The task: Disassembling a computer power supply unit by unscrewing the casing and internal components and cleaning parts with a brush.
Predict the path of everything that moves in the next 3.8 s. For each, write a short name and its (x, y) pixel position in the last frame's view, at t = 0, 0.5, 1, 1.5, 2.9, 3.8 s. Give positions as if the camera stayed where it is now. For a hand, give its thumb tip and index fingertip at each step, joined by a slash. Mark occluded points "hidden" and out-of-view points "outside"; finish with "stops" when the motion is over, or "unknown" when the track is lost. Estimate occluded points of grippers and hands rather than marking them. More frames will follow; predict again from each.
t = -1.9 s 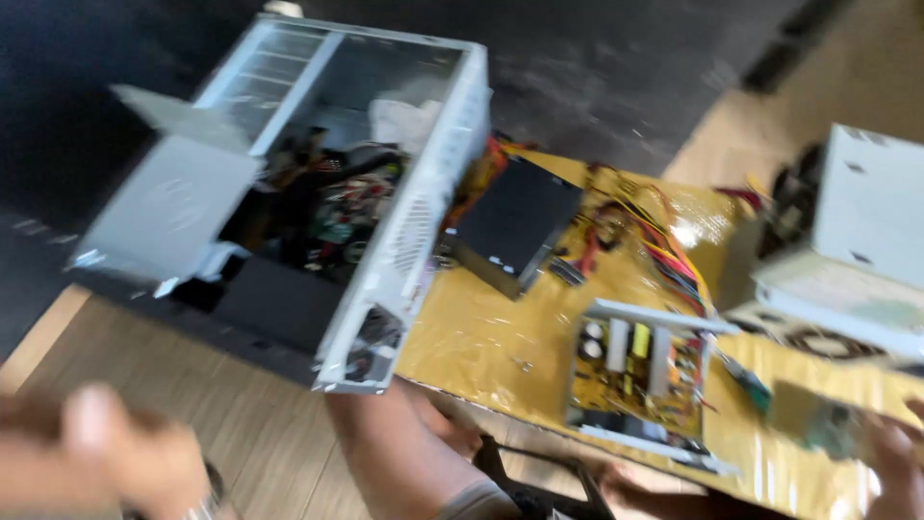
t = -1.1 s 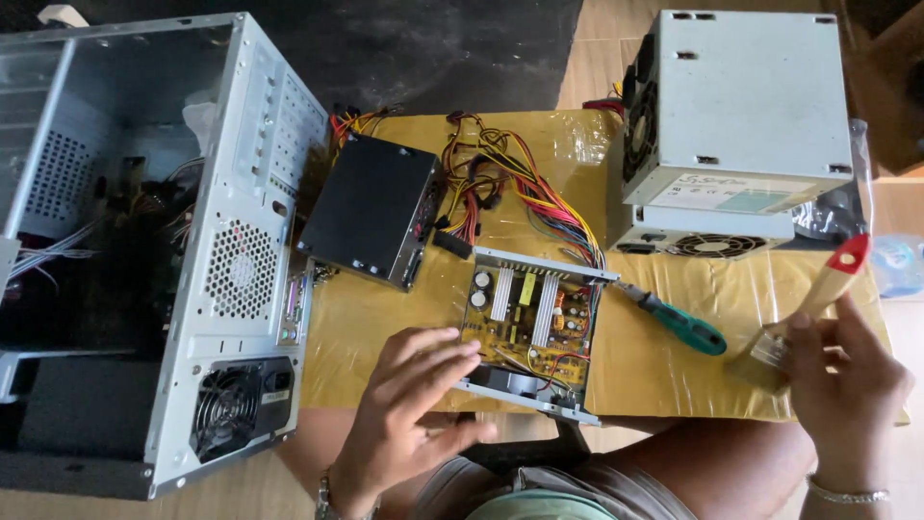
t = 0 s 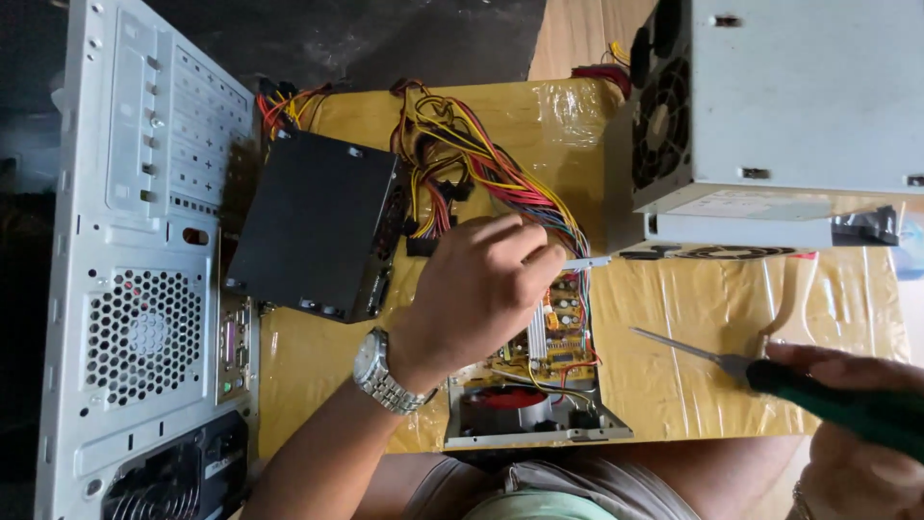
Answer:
green-handled screwdriver: (787, 384) (743, 374) (762, 430) (810, 426) (728, 308) (736, 301)
open power supply with exposed circuit board: (531, 354) (524, 357) (532, 357) (546, 360) (553, 358) (542, 362)
left hand: (521, 245)/(529, 276) (536, 266)/(505, 288) (578, 287)/(568, 273) (588, 293)/(580, 277) (588, 284)/(597, 267) (591, 299)/(592, 274)
right hand: (862, 430)/(823, 375) (788, 404)/(740, 358) (790, 444)/(797, 429) (754, 449)/(901, 437) (665, 328)/(784, 286) (701, 332)/(741, 256)

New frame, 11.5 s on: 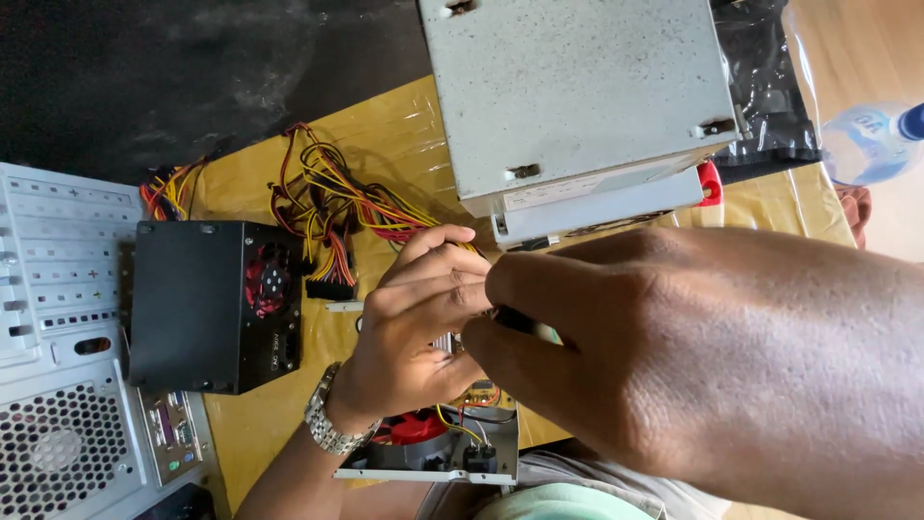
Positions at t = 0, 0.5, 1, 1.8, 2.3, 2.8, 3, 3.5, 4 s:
green-handled screwdriver: hidden hidden (527, 360) (373, 514) (376, 507) outside outside outside outside
open power supply with exposed circuit board: (433, 393) (430, 394) (399, 425) (435, 407) (441, 407) (432, 411) (428, 414) (420, 416) (320, 501)
left hand: (502, 320)/(502, 308) (469, 334)/(500, 291) outside/(317, 475) (410, 505)/(392, 483) (419, 492)/(395, 481) (413, 496)/(393, 483) (412, 495)/(392, 484) (412, 499)/(390, 486) outside/(312, 498)

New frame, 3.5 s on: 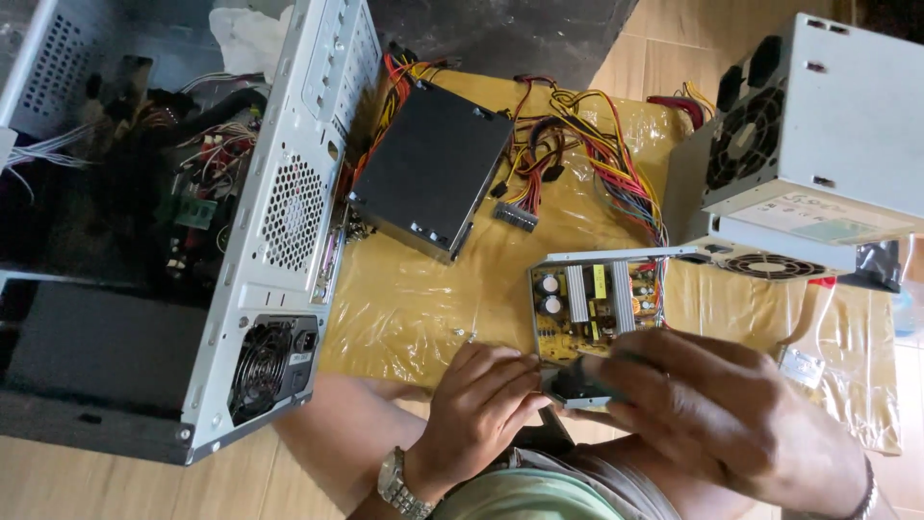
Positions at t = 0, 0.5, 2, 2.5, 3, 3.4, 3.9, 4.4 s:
green-handled screwdriver: (589, 378) (600, 354) (569, 374) (605, 376) (592, 372) (605, 358) (619, 376) (609, 364)
left hand: (553, 394)/(541, 375) (587, 397)/(602, 317) (570, 400)/(535, 297) (575, 398)/(539, 298) (613, 405)/(645, 323) (625, 388)/(603, 379) (626, 387)/(602, 354) (631, 388)/(621, 347)
right hand: (629, 426)/(609, 370) (590, 368)/(601, 318) (664, 373)/(641, 396) (627, 407)/(638, 345) (591, 404)/(609, 343) (616, 391)/(642, 377) (657, 416)/(622, 361) (624, 419)/(622, 332)

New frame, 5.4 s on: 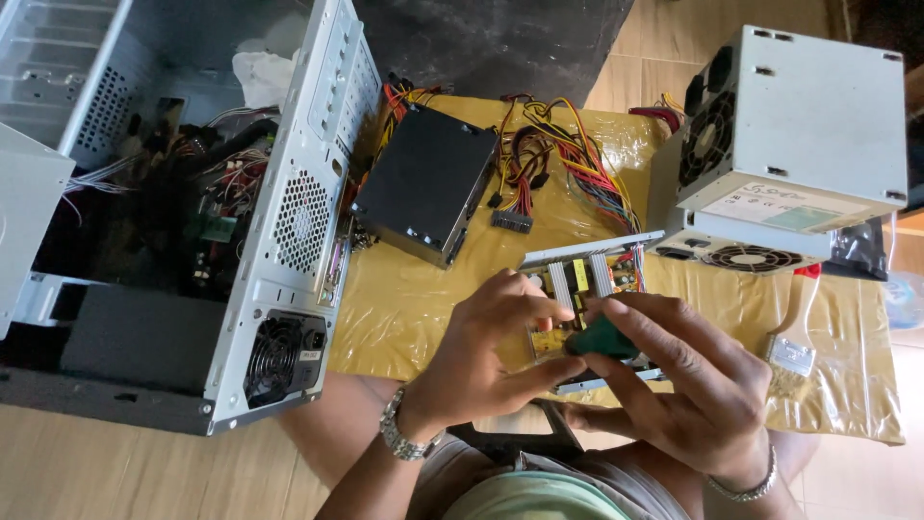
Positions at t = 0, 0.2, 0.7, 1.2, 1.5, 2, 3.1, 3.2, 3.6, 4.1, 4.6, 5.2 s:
green-handled screwdriver: (598, 339) (623, 336) (661, 335) (685, 338) (711, 341) (727, 338) (876, 403) (886, 402) (762, 348) (715, 344) (723, 349) (723, 349)
open power supply with exposed circuit board: (589, 308) (589, 308) (589, 308) (589, 308) (589, 308) (617, 330) (609, 342) (606, 343) (607, 345) (638, 344) (629, 345) (636, 339)
left hand: (583, 367)/(568, 324) (543, 360)/(545, 325) (480, 341)/(476, 329) (458, 328)/(460, 308) (499, 357)/(483, 320) (613, 424)/(597, 412) (546, 281)/(561, 270) (545, 279)/(562, 268) (559, 275)/(568, 268) (657, 301)/(658, 271) (623, 279)/(647, 268) (632, 276)/(652, 268)
right hand: (566, 385)/(603, 326) (625, 343)/(663, 302) (712, 361)/(775, 302) (735, 359)/(802, 304) (770, 359)/(840, 312) (775, 356)/(850, 314) outside outside (768, 373)/(849, 401) (738, 376)/(738, 367) (672, 343)/(684, 315) (664, 328)/(666, 309)

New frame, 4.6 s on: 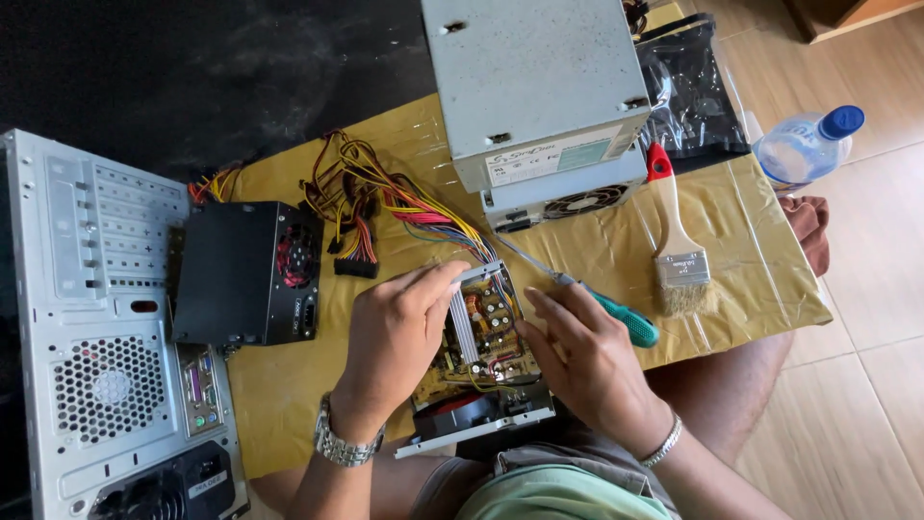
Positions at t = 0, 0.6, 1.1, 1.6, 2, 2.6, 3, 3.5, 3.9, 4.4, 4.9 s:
green-handled screwdriver: (599, 303) (599, 303) (582, 295) (636, 295) (583, 277) (565, 269) (603, 274) (664, 357) (705, 313) (645, 316) (581, 312)
left hand: (448, 285)/(465, 264) (451, 280)/(467, 263) (457, 330)/(436, 301) (476, 370)/(436, 296) (477, 366)/(436, 299) (477, 362)/(437, 299) (476, 361)/(435, 298) (477, 374)/(456, 335) (355, 381)/(342, 372) (333, 376)/(324, 351) (466, 453)/(432, 405)
right hand: (523, 326)/(528, 291) (505, 318)/(508, 293) (611, 334)/(621, 293) (650, 323)/(694, 269) (573, 290)/(612, 239) (547, 294)/(583, 229) (588, 300)/(638, 233) (762, 385)/(795, 300) (847, 386)/(799, 362) (675, 339)/(704, 328) (591, 358)/(596, 344)

